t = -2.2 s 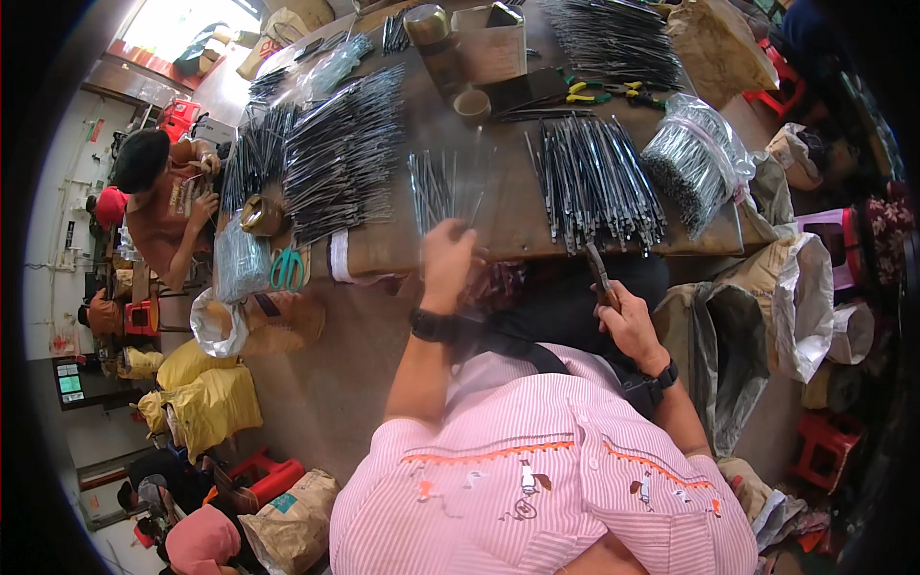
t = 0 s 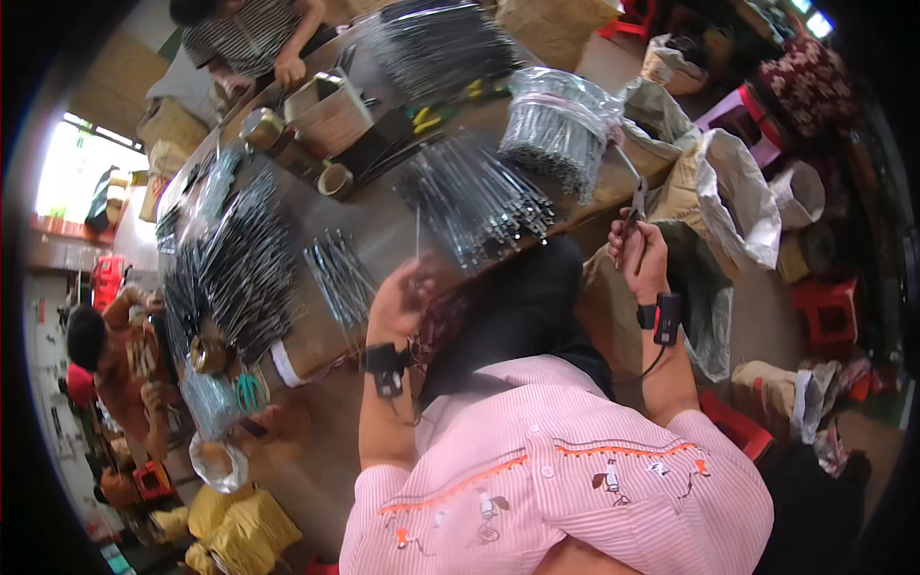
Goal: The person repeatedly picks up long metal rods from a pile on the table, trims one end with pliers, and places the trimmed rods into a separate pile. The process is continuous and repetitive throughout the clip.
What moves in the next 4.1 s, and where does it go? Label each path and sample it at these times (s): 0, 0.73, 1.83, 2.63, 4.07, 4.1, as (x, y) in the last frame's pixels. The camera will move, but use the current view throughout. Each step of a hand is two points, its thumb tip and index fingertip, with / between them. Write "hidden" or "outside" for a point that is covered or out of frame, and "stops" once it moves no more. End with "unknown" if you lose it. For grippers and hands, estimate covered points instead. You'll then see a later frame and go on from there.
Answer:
metal pliers with brown handles: (635, 216) (629, 210) (572, 236) (554, 238) (551, 275) (550, 276)
flat metal rod: (418, 244) (409, 253) (476, 266) (489, 248) (562, 314) (561, 314)
thin metal wire rod: hidden (605, 185) (532, 255) (520, 278) (531, 247) (531, 247)
left hand: (414, 262)/(423, 255) (414, 303)/(414, 290) (500, 293)/(493, 280) (511, 317)/(511, 299) (504, 282)/(510, 267) (503, 282)/(509, 267)
right hand: (642, 221)/(623, 212) (608, 199)/(606, 196) (542, 243)/(547, 233) (530, 250)/(524, 237) (561, 309)/(542, 277) (561, 306)/(544, 274)

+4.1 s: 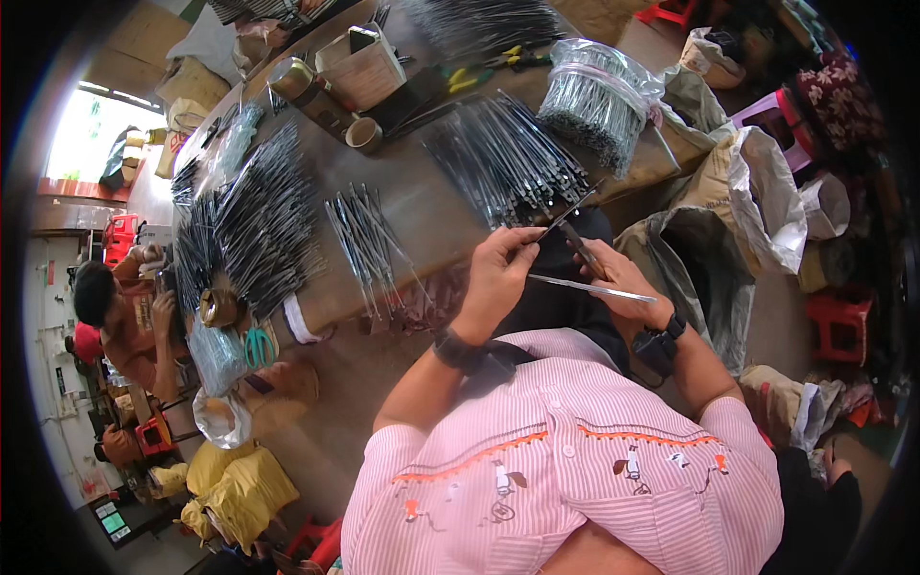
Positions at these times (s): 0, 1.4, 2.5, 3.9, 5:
metal pliers with brown handles: (579, 247) (564, 232) (625, 218) (651, 170) (639, 200)
flat metal rod: (589, 287) (381, 227) hidden hidden hidden
thin metal wire rod: (563, 216) (377, 225) hidden hidden hidden
flat metal rod: hidden hidden (443, 196) (463, 210) (508, 215)
thin metal wire rod: hidden hidden hidden (641, 136) (625, 201)
left hand: (532, 248)/(540, 233) (404, 254)/(412, 257) (447, 222)/(448, 218) (467, 266)/(470, 251) (515, 265)/(517, 255)
right hand: (589, 279)/(573, 245) (575, 258)/(562, 239) (620, 243)/(611, 230) (647, 144)/(641, 143) (630, 178)/(623, 179)

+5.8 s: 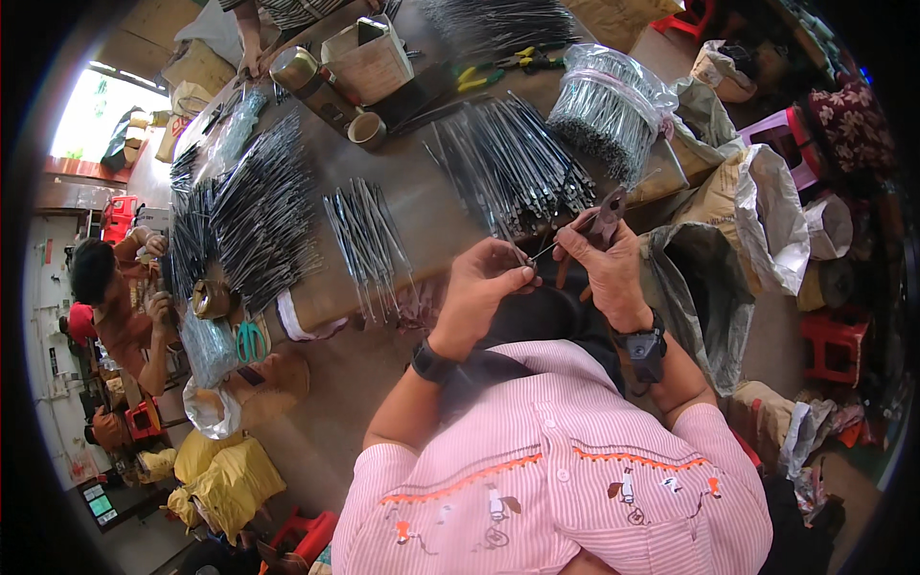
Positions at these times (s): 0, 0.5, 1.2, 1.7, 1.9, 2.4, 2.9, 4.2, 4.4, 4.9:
metal pliers with brown handles: (604, 224) (618, 210) (576, 215) (573, 228) (574, 229) (595, 232) (617, 232) (574, 254) stops
flat metal rod: (510, 237) (501, 242) (520, 209) (546, 243) (548, 246) (561, 266) (572, 293) (590, 306) (590, 305) (555, 254)
thin metal wire rod: (562, 239) (562, 230) (544, 242) (538, 250) (539, 251) (546, 239) (552, 222) (561, 218) (562, 218) (548, 228)
left hand: (527, 269)/(522, 258) (520, 276)/(515, 260) (529, 275)/(534, 253) (530, 263)/(529, 256) (532, 264)/(536, 255) (527, 267)/(531, 259) (523, 257)/(527, 242) (526, 257)/(534, 237) (529, 262)/(535, 245) (525, 266)/(521, 239)
right hand: (563, 234)/(570, 230) (586, 209)/(586, 195) (547, 225)/(552, 223) (545, 238)/(550, 226) (546, 240)/(551, 228) (572, 237)/(561, 237) (605, 290)/(582, 253) (596, 287)/(573, 244) (597, 282)/(579, 250) (589, 276)/(581, 260)

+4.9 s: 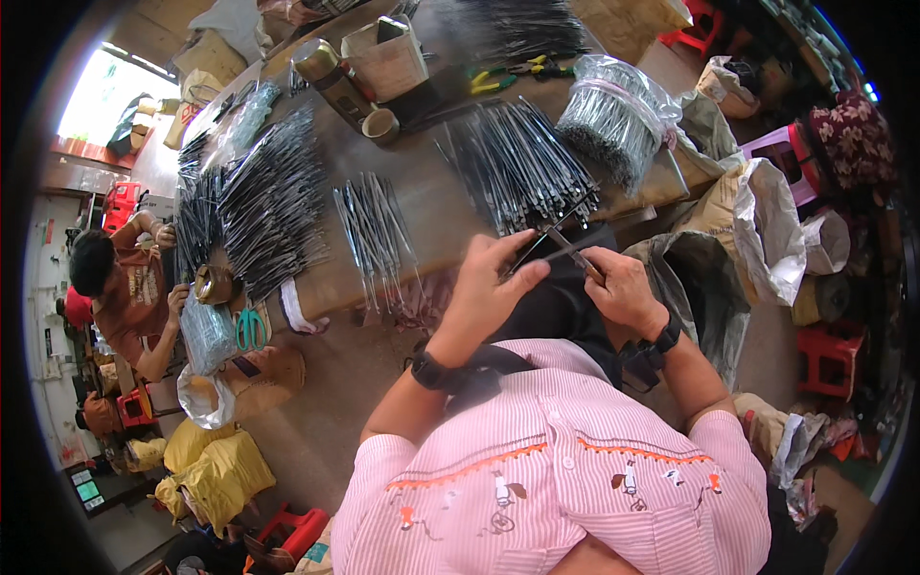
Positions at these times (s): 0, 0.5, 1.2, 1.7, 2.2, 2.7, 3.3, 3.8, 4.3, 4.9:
metal pliers with brown handles: (572, 252) (531, 240) (588, 233) (610, 235) (667, 190) (660, 169) (657, 196) (616, 220) (609, 209) (602, 220)
flat metal rod: (561, 252) (507, 210) (383, 222) hidden hidden hidden hidden hidden hidden hidden
thin metal wire rod: (553, 227) (505, 212) (379, 219) hidden hidden hidden hidden hidden hidden hidden
flat metal rod: hidden hidden hidden hidden (444, 194) (459, 198) (503, 222) (533, 225) (521, 209) (547, 243)
thin metal wire rod: hidden hidden hidden hidden hidden hidden (629, 206) (578, 230) (564, 234) (571, 243)
left hand: (531, 262)/(528, 236) (474, 269)/(469, 253) (405, 250)/(385, 245) (473, 199)/(465, 194) (442, 242)/(440, 234) (457, 247)/(454, 239) (505, 259)/(505, 245) (553, 259)/(547, 246) (539, 272)/(542, 253) (556, 294)/(560, 273)
right hand: (591, 276)/(584, 260) (551, 270)/(540, 247) (592, 268)/(578, 246) (607, 275)/(599, 261) (656, 202)/(655, 186) (661, 187)/(661, 178) (642, 198)/(642, 192) (581, 231)/(585, 229) (586, 208)/(587, 194) (577, 225)/(584, 219)

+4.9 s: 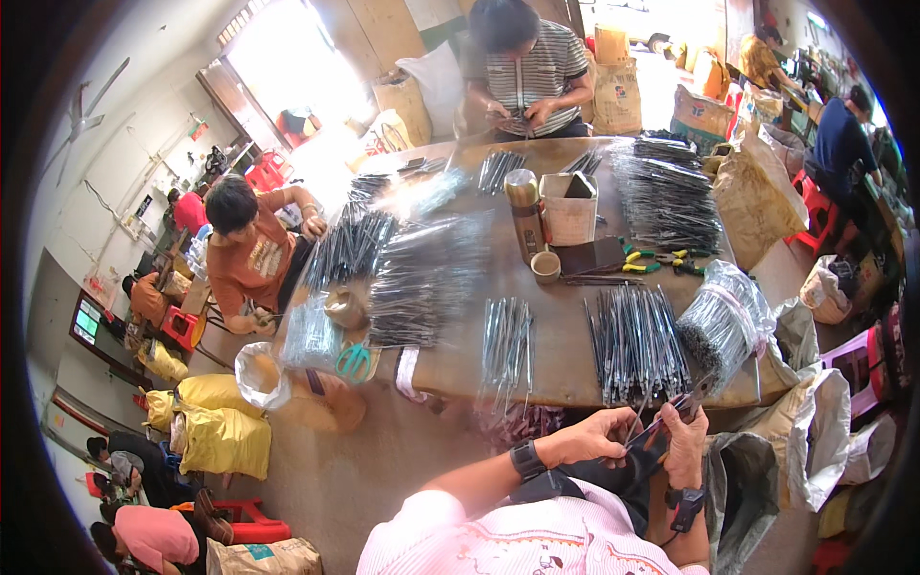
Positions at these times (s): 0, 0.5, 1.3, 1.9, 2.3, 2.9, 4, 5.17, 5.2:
metal pliers with brown handles: (684, 407) (679, 412) (682, 441) (657, 447) (660, 444) (657, 437) stops
flat metal rod: (638, 413) (658, 419) (655, 454) (658, 475) (656, 476) (665, 467) (522, 349) hidden hidden
thin metal wire rod: (655, 418) (654, 420) (659, 410) (661, 417) (660, 415) (658, 412) (521, 346) hidden hidden
left hand: (629, 453)/(638, 439) (636, 425)/(634, 427) (632, 428)/(637, 420) (630, 429)/(641, 418) (627, 430)/(639, 418) (633, 433)/(641, 417) (538, 383)/(528, 361) (552, 365)/(552, 362) (557, 367)/(557, 365)
right hand: (665, 406)/(671, 403) (658, 410)/(666, 406) (690, 444)/(680, 434) (648, 477)/(650, 429) (652, 475)/(660, 420) (659, 459)/(658, 435) (646, 458)/(646, 427) (647, 460)/(642, 437) (649, 459)/(642, 440)

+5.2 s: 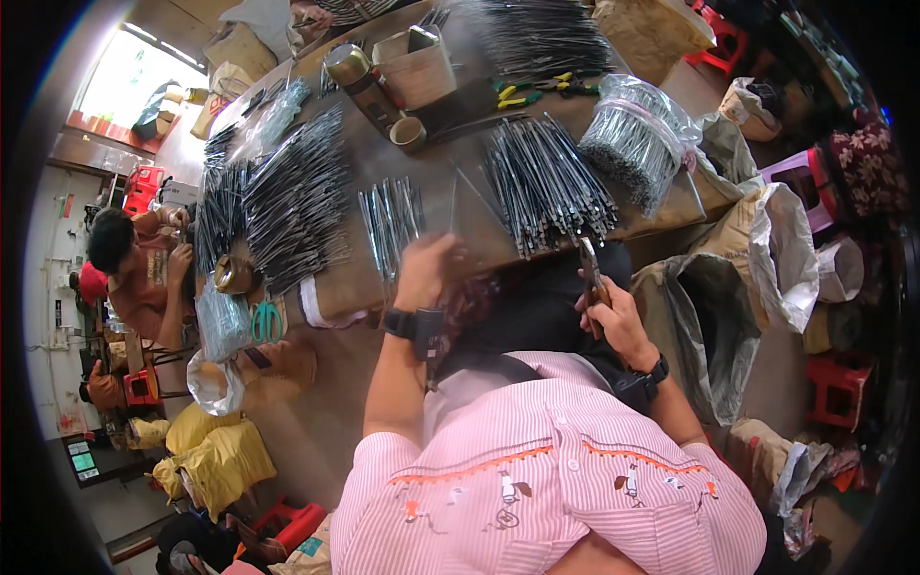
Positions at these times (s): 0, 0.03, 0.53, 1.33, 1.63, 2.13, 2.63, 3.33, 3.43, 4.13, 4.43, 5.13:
metal pliers with brown handles: (592, 273) (594, 273) (680, 246) (689, 236) (685, 216) (679, 226) (649, 231) (633, 247) (631, 246) (633, 262) (636, 267) (603, 275)
flat metal rod: (453, 208) (456, 208) (496, 221) (472, 231) (499, 222) (521, 234) (549, 239) (564, 257) (567, 256) (560, 273) (603, 314) (618, 308)
thin metal wire rod: hidden hidden hidden (674, 203) (679, 187) (658, 240) (604, 246) (581, 282) (580, 283) (587, 259) (590, 251) (596, 247)
left hand: (451, 235)/(451, 231) (457, 235)/(457, 232) (479, 269)/(485, 254) (472, 286)/(471, 271) (497, 284)/(497, 266) (516, 282)/(515, 265) (564, 277)/(560, 264) (567, 310)/(572, 291) (568, 312)/(574, 295) (572, 280)/(567, 274) (568, 274)/(574, 263) (572, 274)/(576, 263)
right hand: (596, 307)/(581, 283) (597, 307)/(582, 287) (679, 259)/(669, 242) (672, 228)/(674, 226) (683, 190)/(677, 190) (663, 225)/(662, 222) (616, 238)/(621, 230) (606, 254)/(604, 244) (604, 255)/(603, 246) (613, 253)/(601, 255) (633, 299)/(612, 275) (616, 306)/(613, 287)

